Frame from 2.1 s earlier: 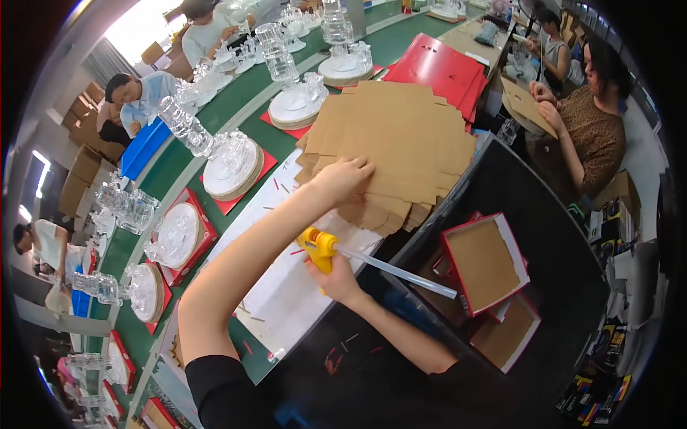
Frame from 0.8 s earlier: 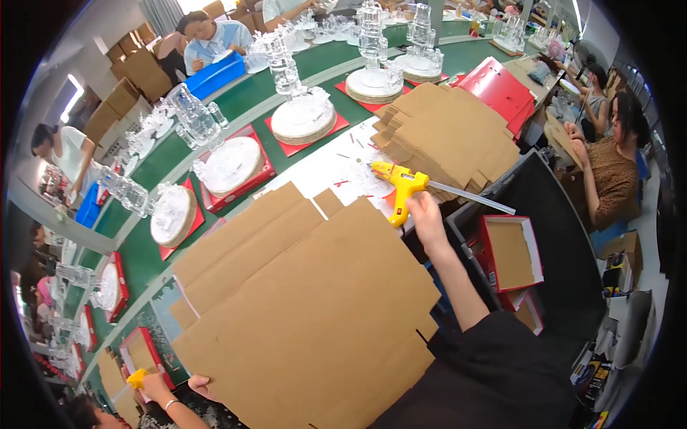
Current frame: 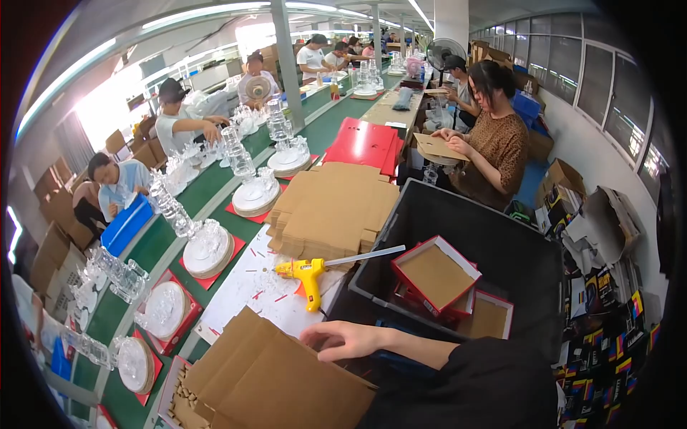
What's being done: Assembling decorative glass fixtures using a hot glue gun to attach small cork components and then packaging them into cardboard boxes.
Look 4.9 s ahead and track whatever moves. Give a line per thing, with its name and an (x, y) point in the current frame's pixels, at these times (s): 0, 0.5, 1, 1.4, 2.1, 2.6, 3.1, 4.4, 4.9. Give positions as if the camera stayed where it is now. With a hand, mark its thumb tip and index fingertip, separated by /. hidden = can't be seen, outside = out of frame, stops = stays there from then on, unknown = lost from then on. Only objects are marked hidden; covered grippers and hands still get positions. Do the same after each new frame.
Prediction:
foldable red and brown cardboard box: (279, 386) (344, 391) (364, 400) (381, 419) (397, 428) (396, 419) (375, 406) (285, 416) (348, 406)
left hand: outside (263, 411)/(269, 400) (288, 393)/(287, 386) (299, 413)/(306, 408) (332, 419)/(338, 411) (352, 417)/(349, 409) (339, 406)/(333, 401) unknown
right hand: (320, 351)/(302, 337) (336, 353)/(313, 347) (343, 335)/(339, 336) (330, 367)/(344, 365) (361, 387)/(367, 380) (379, 387)/(370, 384) (357, 378)/(352, 373) (351, 360)/(334, 352) (330, 360)/(320, 349)

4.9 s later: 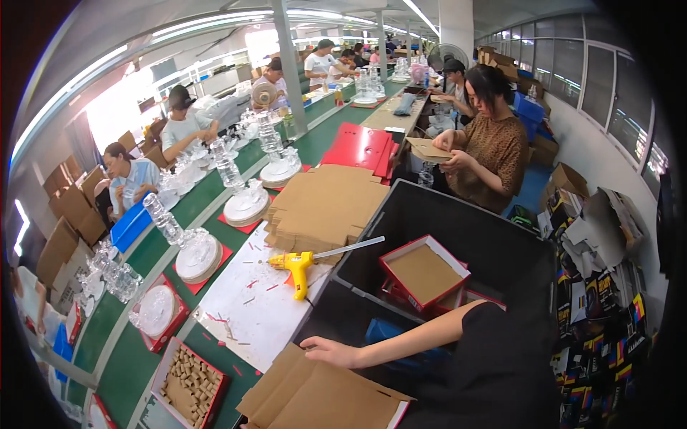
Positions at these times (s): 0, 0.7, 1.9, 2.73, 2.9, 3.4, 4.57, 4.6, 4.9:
foldable red and brown cardboard box: (322, 399) (338, 395) (374, 392) (376, 386) (372, 382) (332, 371) (354, 377) (356, 377) (367, 379)
left hand: (251, 421)/(245, 409) (272, 416)/(268, 404) (318, 411)/(316, 403) (320, 396)/(318, 397) (317, 392)/(312, 387) (298, 406)/(289, 393) (311, 386)/(309, 378) (313, 384)/(312, 377) (315, 392)/(316, 382)
right hand: (306, 352)/(299, 343) (318, 352)/(315, 364) (351, 381)/(343, 376) (342, 384)/(336, 382) (340, 379)/(336, 375) (322, 348)/(326, 345) (316, 361)/(316, 355) (320, 361)/(318, 355) (337, 371)/(338, 363)

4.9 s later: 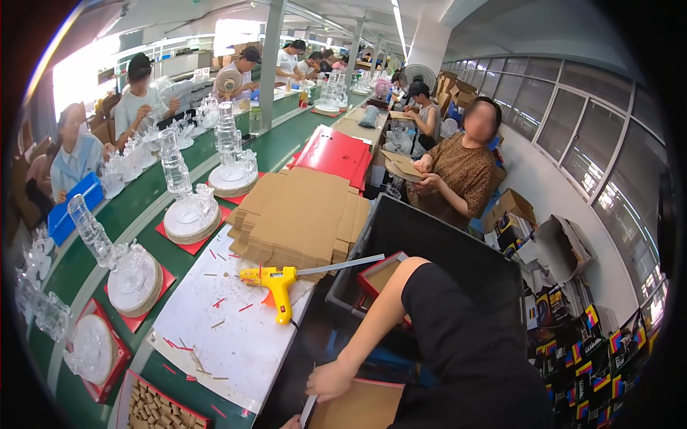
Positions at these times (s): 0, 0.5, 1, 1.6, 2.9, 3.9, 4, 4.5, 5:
foldable red and brown cardboard box: (357, 406) (363, 403) (361, 403) (357, 404) (339, 403) (330, 397) (326, 397) (336, 389) (356, 389)
left hand: (305, 428)/(301, 416) (318, 427)/(311, 420) (313, 423)/(307, 418) outside (291, 428)/(291, 417) outside outside (280, 426)/(271, 415) (305, 410)/(305, 405)
right hand: (321, 401)/(318, 392) (338, 393)/(324, 392) (331, 391)/(323, 389) (327, 383)/(319, 381) (305, 392)/(296, 387) (299, 384)/(296, 380) (299, 384)/(295, 381) (299, 393)/(296, 390) (318, 372)/(316, 375)

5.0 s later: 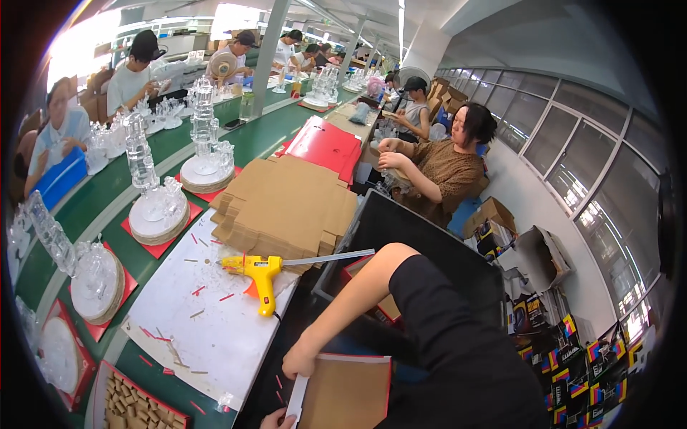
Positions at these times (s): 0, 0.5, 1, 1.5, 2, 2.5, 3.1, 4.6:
left hand: (292, 417)/(291, 412) (304, 415)/(293, 409) (288, 413)/(281, 403) outside/(292, 423) outside/(292, 422) outside (301, 420)/(292, 416) (294, 414)/(289, 413)
right hand: (303, 376)/(301, 379) (312, 374)/(302, 373) (302, 368)/(299, 365) (307, 391)/(299, 384) (310, 394)/(307, 390) (314, 384)/(311, 378) (311, 390)/(306, 385) (306, 385)/(298, 382)

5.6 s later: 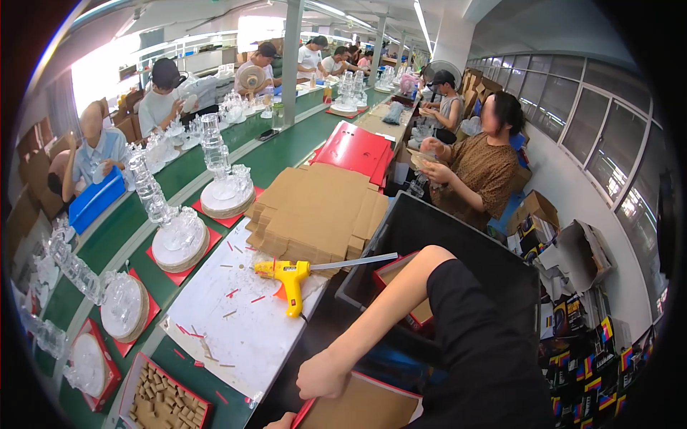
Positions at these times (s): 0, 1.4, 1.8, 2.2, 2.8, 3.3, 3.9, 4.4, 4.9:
yellow hot glue gun: (290, 273) (291, 260) (297, 238) (339, 230) (324, 271) (281, 290) (243, 296) (241, 299) (248, 302)
foldable red and brown cardboard box: (360, 406) (315, 370) (304, 363) (263, 339) (252, 316) (244, 323) (254, 327) (254, 326) (262, 326)
left hand: outside/(300, 421) (237, 410)/(230, 387) (239, 368)/(243, 350) (238, 289)/(250, 279) (245, 364)/(232, 349) (258, 372)/(243, 360) (254, 366)/(252, 366) stops
right hand: (327, 393)/(320, 389) (282, 267)/(282, 274) (293, 272)/(281, 261) (334, 265)/(322, 244) (328, 300)/(306, 284) (291, 315)/(279, 310) (255, 315)/(251, 311) (254, 319)/(253, 316) (259, 322)/(264, 320)

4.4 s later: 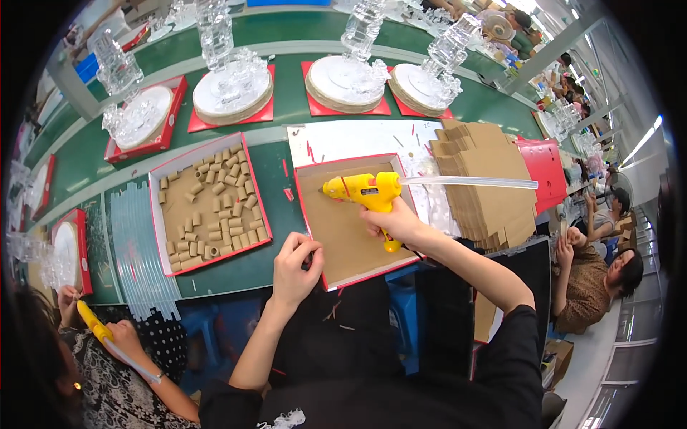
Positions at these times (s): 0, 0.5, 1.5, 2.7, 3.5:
yellow hot glue gun: (371, 191) (370, 197) (411, 197) (425, 196) (415, 225)
right hand: (363, 216)/(363, 212) (363, 221)/(366, 223) (402, 220)/(400, 209) (415, 214)/(414, 203) (406, 245)/(408, 247)

